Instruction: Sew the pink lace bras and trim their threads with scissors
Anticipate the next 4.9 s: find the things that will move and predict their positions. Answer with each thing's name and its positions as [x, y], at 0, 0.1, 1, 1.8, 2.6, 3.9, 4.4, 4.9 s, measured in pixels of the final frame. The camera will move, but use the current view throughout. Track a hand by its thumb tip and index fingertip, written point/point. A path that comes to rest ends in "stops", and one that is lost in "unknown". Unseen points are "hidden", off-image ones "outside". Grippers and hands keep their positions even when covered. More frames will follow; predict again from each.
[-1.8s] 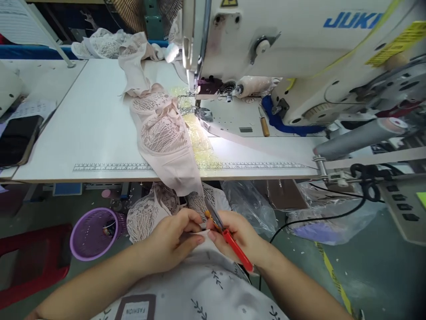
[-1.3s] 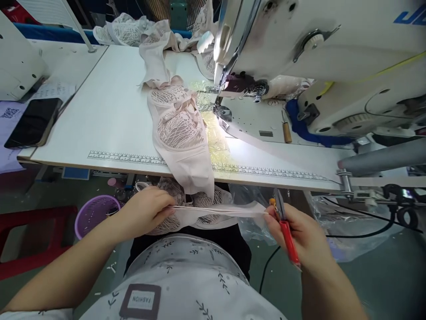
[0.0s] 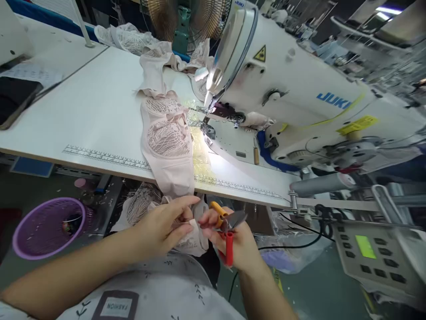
red and orange scissors: [226, 228] [229, 219] [220, 245] [225, 239] [210, 239] [219, 237] [218, 240] [198, 247]
pink lace bra: [186, 238] [193, 239] [186, 244] [185, 240] [175, 240] [179, 240] [180, 242] [174, 233]
left hand: [186, 224]/[197, 201] [195, 224]/[206, 201] [201, 222]/[192, 227] [197, 221]/[187, 224] [171, 228]/[171, 234] [185, 227]/[182, 232] [188, 231]/[179, 234] [185, 222]/[176, 229]
right hand: [204, 232]/[210, 228] [203, 227]/[210, 221] [219, 263]/[217, 252] [211, 242]/[222, 247] [200, 244]/[222, 242] [207, 249]/[231, 245] [207, 248]/[231, 249] [190, 250]/[201, 249]

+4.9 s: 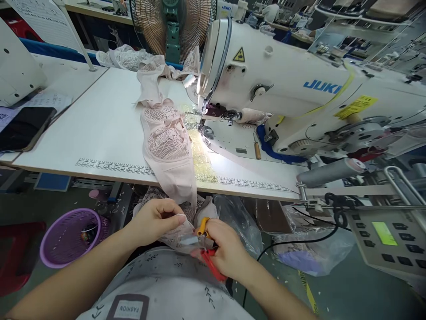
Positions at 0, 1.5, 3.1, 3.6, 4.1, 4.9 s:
red and orange scissors: [203, 244] [228, 212] [198, 211] [158, 261] [189, 216] [183, 203]
pink lace bra: [181, 233] [208, 215] stops
pink lace bra: [168, 140] [168, 140] hidden hidden [149, 240] [183, 240]
left hand: [186, 219]/[179, 227] [106, 213]/[119, 194] unknown
right hand: [195, 247]/[206, 246] [231, 218]/[234, 221] [198, 218]/[202, 216] [183, 263]/[175, 261] [202, 222]/[203, 220] [192, 217]/[201, 210]

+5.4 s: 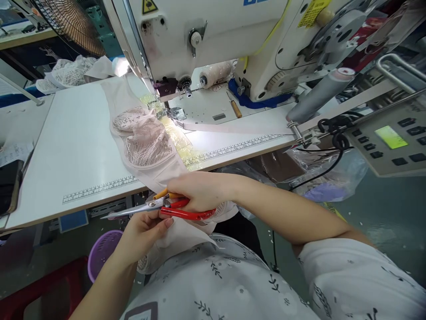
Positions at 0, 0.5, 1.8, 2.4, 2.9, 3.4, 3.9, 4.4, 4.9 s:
red and orange scissors: [165, 204] [168, 203] [208, 234] [206, 232] [193, 202] [257, 186] [223, 204] [198, 225] [210, 215]
pink lace bra: [183, 236] [181, 239] [167, 246] [172, 245] [173, 244] [176, 221] [179, 218] [164, 222] [167, 222]
left hand: [176, 222]/[174, 224] [177, 220]/[174, 225] [175, 220]/[173, 232] [176, 220]/[176, 228] [176, 222]/[171, 213] [155, 221]/[159, 224] [178, 225]/[178, 231] [153, 235]/[154, 235] [136, 245]/[148, 244]
right hand: [176, 212]/[185, 201] [184, 212]/[184, 201] [209, 262]/[222, 243] [202, 248]/[219, 240] [179, 228]/[186, 218] [232, 199]/[238, 198] [215, 207]/[210, 201] [200, 225]/[208, 223] [202, 224]/[208, 220]

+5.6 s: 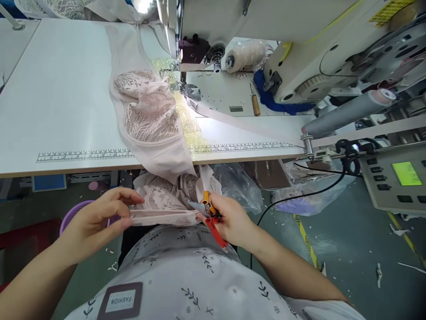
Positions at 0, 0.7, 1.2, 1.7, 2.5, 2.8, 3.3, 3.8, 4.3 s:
red and orange scissors: [209, 213] [225, 218] [238, 197] [212, 178] [228, 135] stops
pink lace bra: [163, 206] [171, 218] [190, 223] [183, 215] [143, 201] [142, 208] [143, 210] [144, 208] [147, 225]
left hand: [130, 215]/[127, 228] [143, 202]/[146, 203] [192, 204]/[194, 166] [177, 196]/[177, 205] [119, 194]/[115, 189] [115, 195]/[111, 189] [117, 200]/[118, 198] [116, 198]/[116, 196] [127, 200]/[120, 206]
right hand: [204, 217]/[217, 218] [206, 225]/[216, 226] [211, 209]/[224, 204] [195, 185]/[211, 183] [166, 214]/[168, 212] [164, 226]/[166, 218] [161, 232]/[176, 225] [168, 221]/[174, 225] [172, 222]/[182, 230]

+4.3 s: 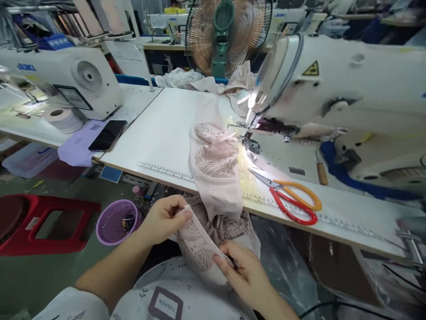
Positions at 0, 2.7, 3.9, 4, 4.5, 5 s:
red and orange scissors: [288, 195] [288, 195] [269, 221] [270, 222] [262, 262] [262, 266]
pink lace bra: [198, 244] hidden [228, 249] [227, 250] [219, 252] [220, 253]
right hand: [217, 255]/[224, 269] [301, 246]/[293, 242] [246, 225]/[247, 224] [253, 234]/[247, 227] [262, 291]/[269, 272] [249, 271]/[269, 275]

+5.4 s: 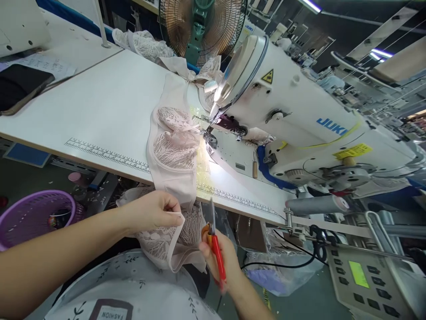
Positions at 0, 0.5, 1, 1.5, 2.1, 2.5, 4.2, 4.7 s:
red and orange scissors: [214, 240] [193, 254] [198, 250] [201, 263] [193, 295] [224, 222] [184, 233] [170, 262]
pink lace bra: [166, 244] [158, 244] [158, 248] [158, 246] [135, 264] [159, 231] stops
pink lace bra: [174, 142] [174, 142] [174, 142] [174, 142] [174, 142] [174, 142] hidden [142, 266]
left hand: [185, 223]/[172, 223] [165, 227]/[154, 228] [164, 238]/[153, 236] [165, 229]/[154, 229] [72, 221]/[75, 224] [102, 185]/[105, 170] unknown
right hand: [196, 246]/[206, 252] [175, 263]/[196, 255] [184, 260]/[210, 250] [173, 274]/[190, 255] [175, 293]/[182, 299] [218, 223]/[225, 227] [180, 238]/[188, 235] [179, 267]/[181, 265]

